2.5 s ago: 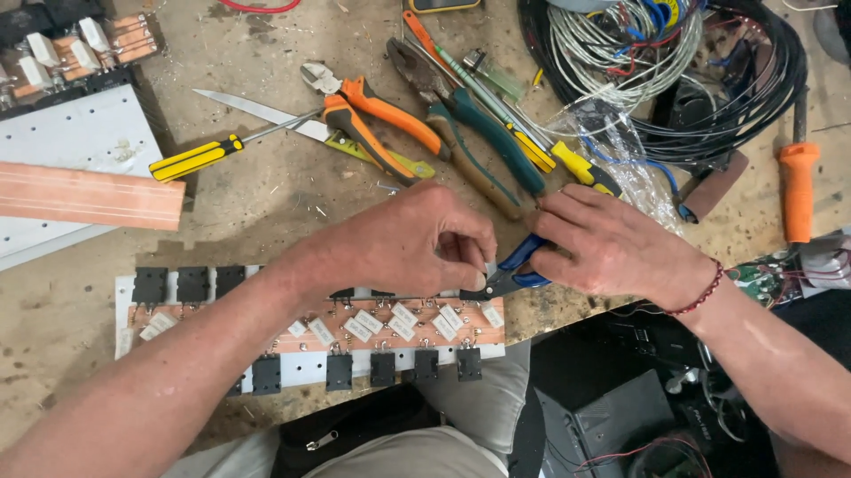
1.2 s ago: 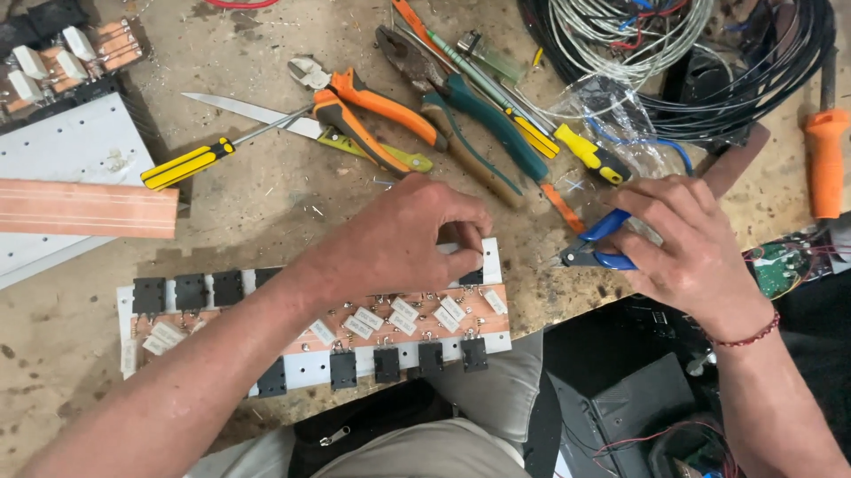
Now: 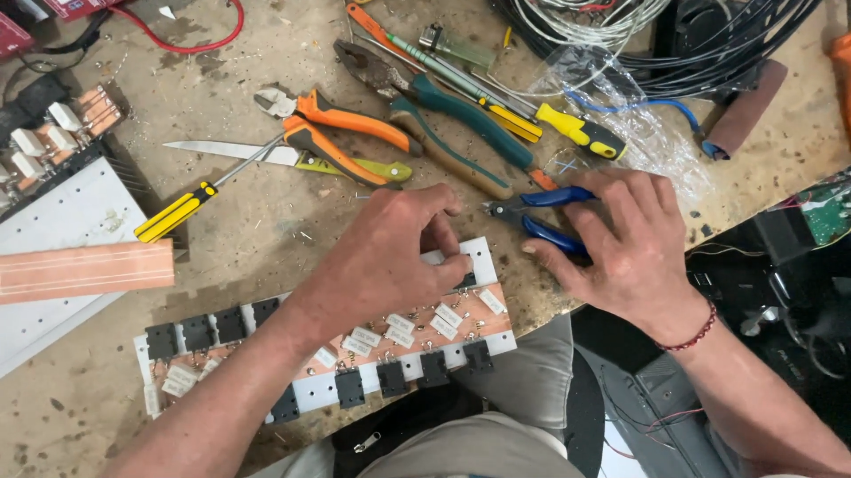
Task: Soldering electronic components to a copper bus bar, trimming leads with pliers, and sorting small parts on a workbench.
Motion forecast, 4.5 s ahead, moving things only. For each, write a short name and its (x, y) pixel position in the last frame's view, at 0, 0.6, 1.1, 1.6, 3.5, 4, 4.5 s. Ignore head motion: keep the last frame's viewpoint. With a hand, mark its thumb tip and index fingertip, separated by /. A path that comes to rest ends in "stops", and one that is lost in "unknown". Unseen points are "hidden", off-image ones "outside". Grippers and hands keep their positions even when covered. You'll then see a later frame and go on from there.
orange-handled soldering iron: (843, 60) (843, 60) (843, 60) (843, 60) hidden (751, 233) (693, 356)
left hand: (459, 259)/(466, 228) (461, 258)/(466, 233) (460, 259)/(462, 231) (471, 267)/(451, 259) outside (5, 464)/outside (401, 424)/(408, 446)
right hand: (522, 243)/(575, 219) (507, 326)/(515, 297) (493, 338)/(496, 311) (489, 336)/(491, 307) unknown

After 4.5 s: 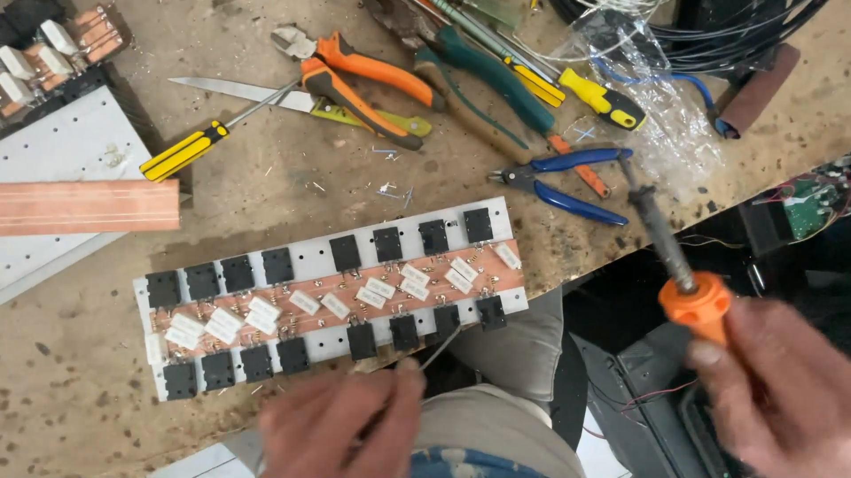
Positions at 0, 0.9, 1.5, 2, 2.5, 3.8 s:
orange-handled soldering iron: (694, 300) (585, 371) (578, 366) (576, 364) stops
thin solder wire: (440, 348) (319, 402) (319, 396) (322, 393) hidden hidden
left hand: (405, 365)/(411, 387) (435, 298)/(445, 302) (435, 293)/(445, 301) (437, 286)/(447, 299) (434, 290)/(449, 293) (432, 282)/(456, 283)
right hand: (701, 352)/(702, 303) (618, 438)/(614, 375) (605, 430)/(606, 369) (602, 430)/(604, 367) (596, 434)/(601, 377) (588, 426)/(590, 368)

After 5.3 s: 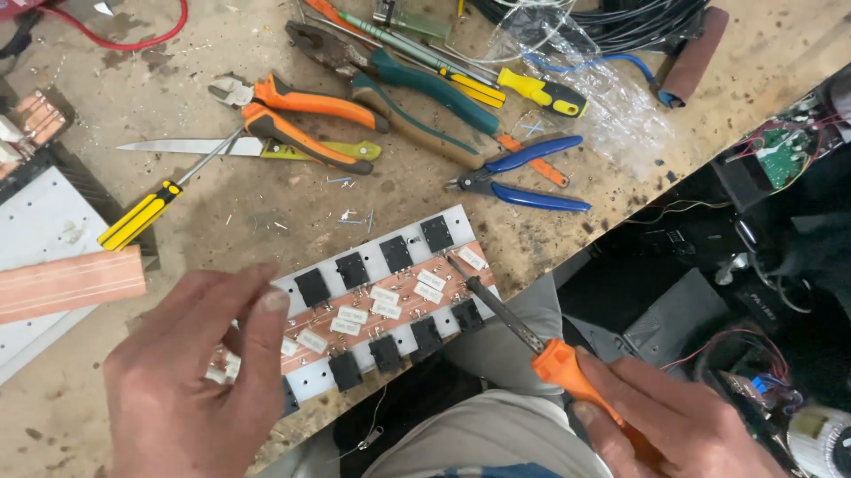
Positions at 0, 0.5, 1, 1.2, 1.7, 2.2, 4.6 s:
orange-handled soldering iron: (556, 360) (554, 362) (549, 361) (550, 359) (551, 358) (549, 358) (762, 18)
left hand: (273, 292)/(270, 267) (430, 215)/(439, 202) (439, 231)/(443, 217) (436, 229)/(443, 220) (434, 233)/(441, 225) (430, 229)/(424, 229) (427, 239)/(403, 235)
right hand: (585, 422)/(577, 355) (578, 418)/(570, 354) (577, 413)/(567, 352) (577, 414)/(569, 352) (579, 412)/(575, 350) (577, 413)/(573, 351) (725, 73)/(748, 42)

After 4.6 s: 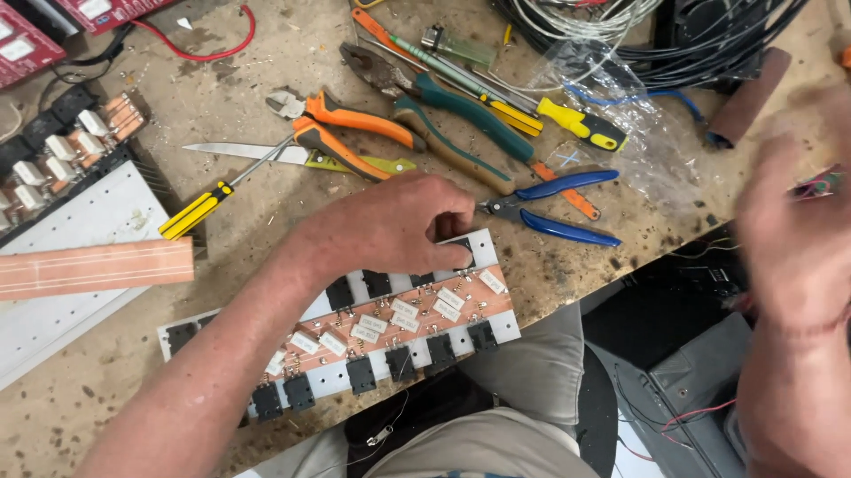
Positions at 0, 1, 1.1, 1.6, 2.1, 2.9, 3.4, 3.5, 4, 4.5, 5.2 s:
left hand: (460, 254)/(437, 248) (446, 255)/(435, 251) (443, 255)/(432, 249) (455, 253)/(452, 248) (451, 256)/(436, 255) (465, 249)/(447, 254) (465, 250)/(452, 250) (468, 252)/(440, 252) (464, 248)/(452, 252) (470, 250)/(454, 248) (131, 461)/(107, 421)
right hand: (786, 119)/(815, 89) (479, 251)/(492, 269) (481, 251)/(492, 266) (500, 245)/(504, 261) (485, 250)/(490, 266) (532, 268)/(514, 253) (527, 277)/(518, 262) (529, 286)/(518, 266) (536, 293)/(532, 274) (535, 293)/(528, 273) (537, 321)/(518, 305)

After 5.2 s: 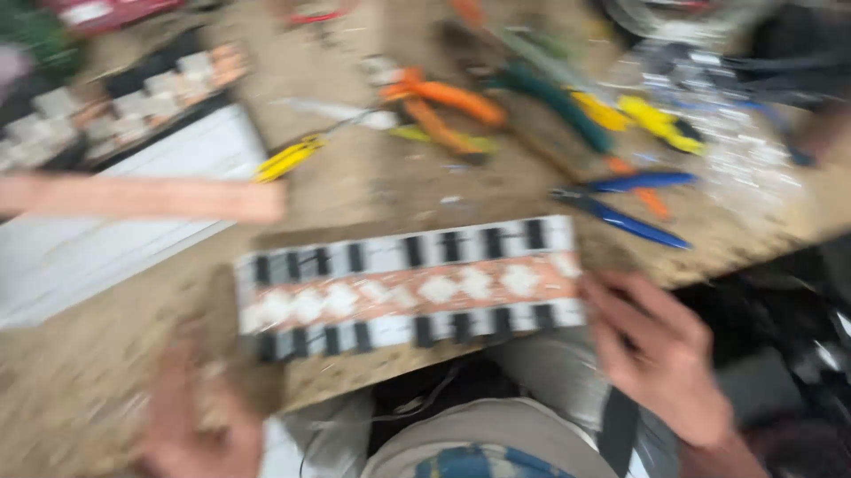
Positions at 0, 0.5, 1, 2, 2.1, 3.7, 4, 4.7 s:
left hand: (210, 375)/(191, 336) (258, 372)/(229, 330) (258, 377)/(216, 329) (250, 370)/(217, 318) (254, 369)/(217, 318) (360, 464)/(365, 411) unknown
right hand: (596, 307)/(580, 290) (578, 307)/(588, 275) (570, 311)/(575, 279) (570, 312)/(576, 280) (588, 294)/(594, 263) (629, 269)/(625, 242) (610, 264)/(606, 241) (545, 331)/(554, 316)

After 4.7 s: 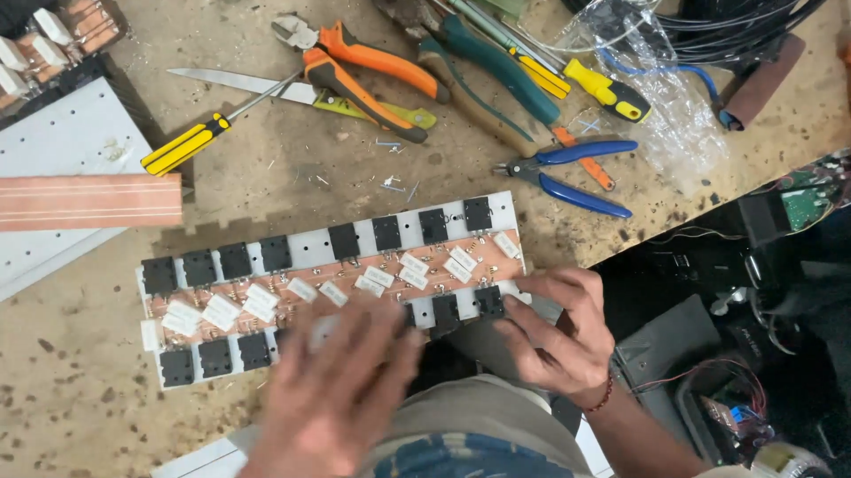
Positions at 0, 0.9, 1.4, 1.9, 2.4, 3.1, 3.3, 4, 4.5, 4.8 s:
left hand: (404, 351)/(399, 329) (473, 373)/(473, 338) (459, 380)/(465, 343) (263, 383)/(225, 350) (163, 394)/(123, 326) (182, 404)/(118, 352) (173, 398)/(115, 348) (353, 390)/(348, 363) (353, 372)/(362, 348) (312, 368)/(299, 337)
right hand: (497, 319)/(504, 303) (504, 322)/(510, 315) (503, 330)/(513, 304) (553, 253)/(554, 247) (524, 268)/(517, 257) (523, 255)/(518, 245) stops

